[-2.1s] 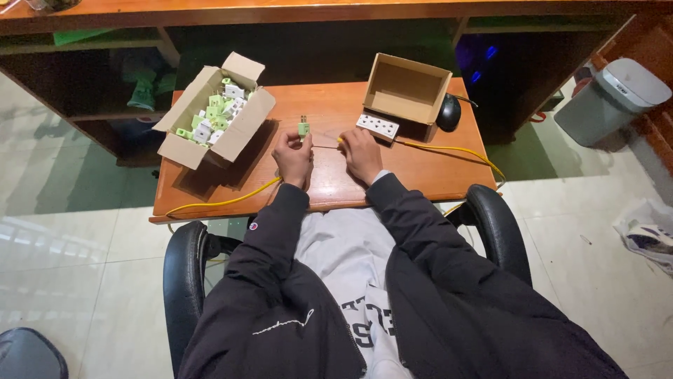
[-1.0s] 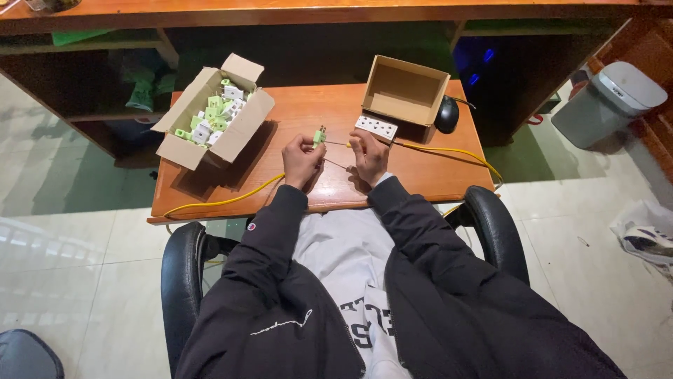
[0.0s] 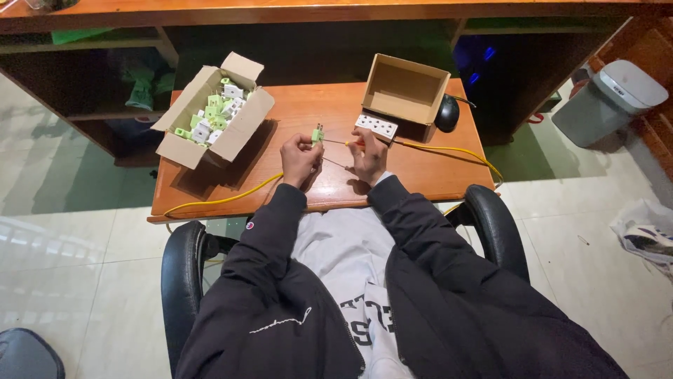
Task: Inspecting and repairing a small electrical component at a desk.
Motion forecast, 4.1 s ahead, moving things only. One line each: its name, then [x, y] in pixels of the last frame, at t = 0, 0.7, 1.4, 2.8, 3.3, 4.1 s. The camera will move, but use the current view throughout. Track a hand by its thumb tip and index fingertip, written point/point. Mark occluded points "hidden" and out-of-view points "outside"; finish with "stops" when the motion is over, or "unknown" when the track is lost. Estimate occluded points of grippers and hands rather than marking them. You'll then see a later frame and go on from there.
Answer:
right hand: [348, 140]/[351, 134] [357, 137]/[350, 132] [351, 141]/[351, 124] [351, 142]/[350, 122] [351, 139]/[354, 119] [352, 137]/[353, 116]

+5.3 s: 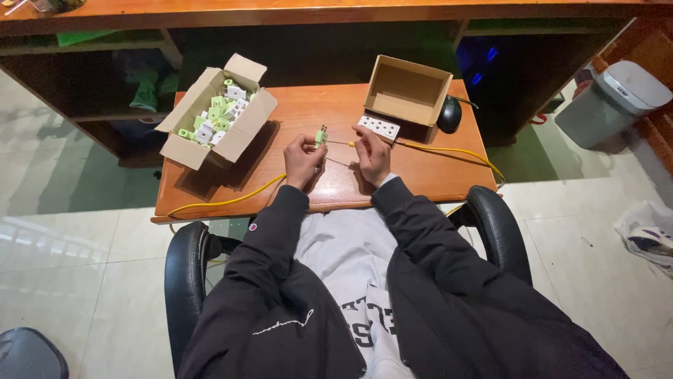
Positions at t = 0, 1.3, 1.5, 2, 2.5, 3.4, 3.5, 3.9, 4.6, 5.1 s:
left hand: [324, 145]/[317, 139] [325, 144]/[317, 139] [325, 144]/[317, 139] [324, 143]/[318, 139] [328, 141]/[323, 134] [327, 140]/[326, 130] [326, 140]/[325, 130] [330, 144]/[325, 133] [336, 144]/[328, 131] [336, 145]/[331, 135]
right hand: [356, 138]/[352, 124] [358, 137]/[353, 125] [353, 141]/[355, 119] [354, 138]/[355, 120] [357, 134]/[355, 128] [353, 136]/[351, 129] [349, 139]/[349, 132] [343, 147]/[344, 144] stops

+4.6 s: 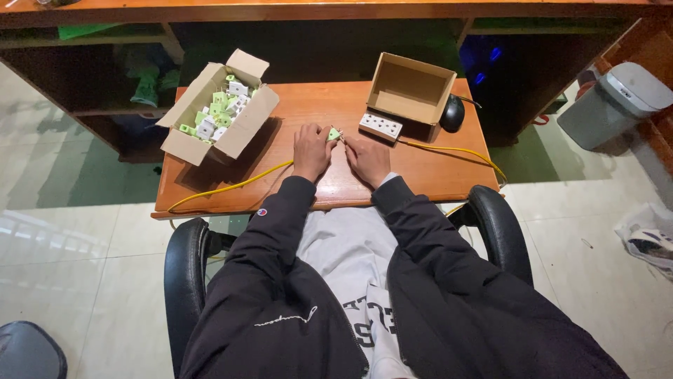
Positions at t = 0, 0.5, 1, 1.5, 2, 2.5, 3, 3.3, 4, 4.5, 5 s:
left hand: [337, 142]/[330, 130] [337, 143]/[332, 134] [329, 138]/[318, 126] [338, 136]/[334, 136] [338, 137]/[335, 136] [338, 137]/[335, 136] [339, 138]/[336, 136] [336, 138]/[336, 134] [325, 128]/[326, 121] [329, 131]/[324, 123] [332, 135]/[327, 129]
right hand: [345, 146]/[344, 143] [344, 148]/[343, 143] [343, 149]/[343, 143] [344, 149]/[343, 143] [352, 145]/[352, 145] [350, 149]/[353, 149] [347, 147]/[351, 147] [348, 147]/[350, 145] [357, 137]/[353, 135] [355, 138]/[351, 139] [368, 133]/[363, 127]

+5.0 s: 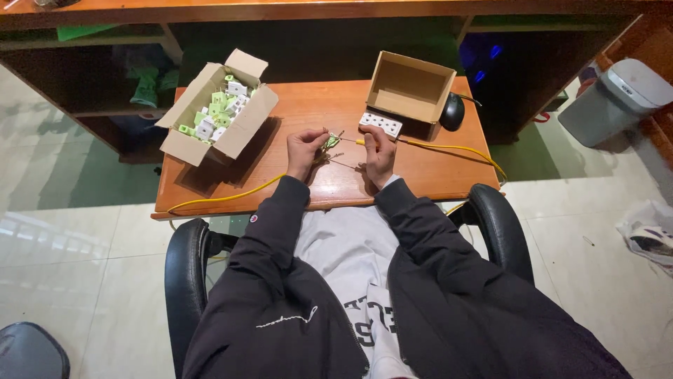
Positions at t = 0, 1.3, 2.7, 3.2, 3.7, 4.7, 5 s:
left hand: [331, 133]/[326, 127] [333, 134]/[326, 129] [332, 135]/[325, 130] [335, 136]/[326, 122] [329, 140]/[319, 105] [327, 130]/[324, 124] [330, 131]/[326, 125]

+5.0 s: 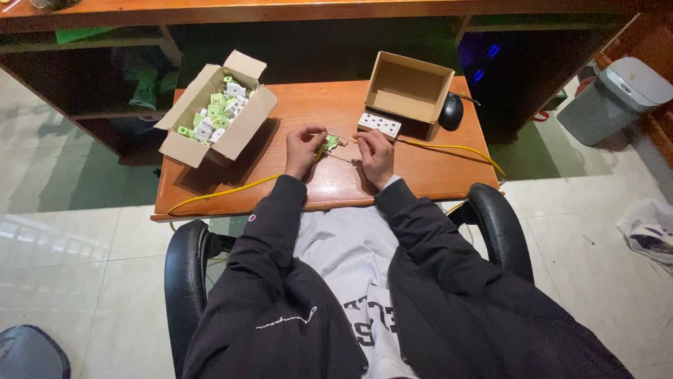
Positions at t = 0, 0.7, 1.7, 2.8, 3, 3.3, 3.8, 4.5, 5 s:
brass plug pin: [331, 136] [333, 137] [333, 137] [333, 138] [333, 143] [332, 151] [332, 165] stops
left hand: [328, 132]/[325, 126] [332, 137]/[328, 131] [333, 138]/[329, 132] [335, 139]/[330, 130] [334, 139]/[327, 120] [325, 135]/[312, 107] [313, 120]/[301, 97] [310, 125]/[303, 99] [307, 119]/[297, 100]
right hand: [358, 136]/[353, 136] [360, 137]/[358, 125] [364, 137]/[364, 118] [357, 138]/[359, 124] stops

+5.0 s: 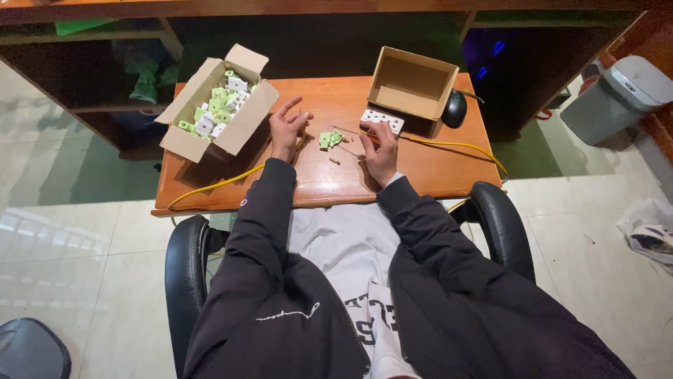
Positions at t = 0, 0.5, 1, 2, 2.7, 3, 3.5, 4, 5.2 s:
left hand: [309, 114]/[300, 95] [318, 119]/[310, 99] [320, 129]/[320, 115] [332, 132]/[330, 130] [340, 138]/[330, 127] [334, 136]/[328, 126] [329, 132]/[325, 124] [328, 135]/[324, 128] [332, 139]/[328, 131]
right hand: [360, 132]/[361, 121] [358, 132]/[359, 121] [362, 130]/[362, 120] [363, 129]/[362, 121] [359, 134]/[355, 135] [358, 135]/[355, 135] [360, 135]/[356, 134] [359, 133]/[355, 133] [363, 131]/[361, 125]

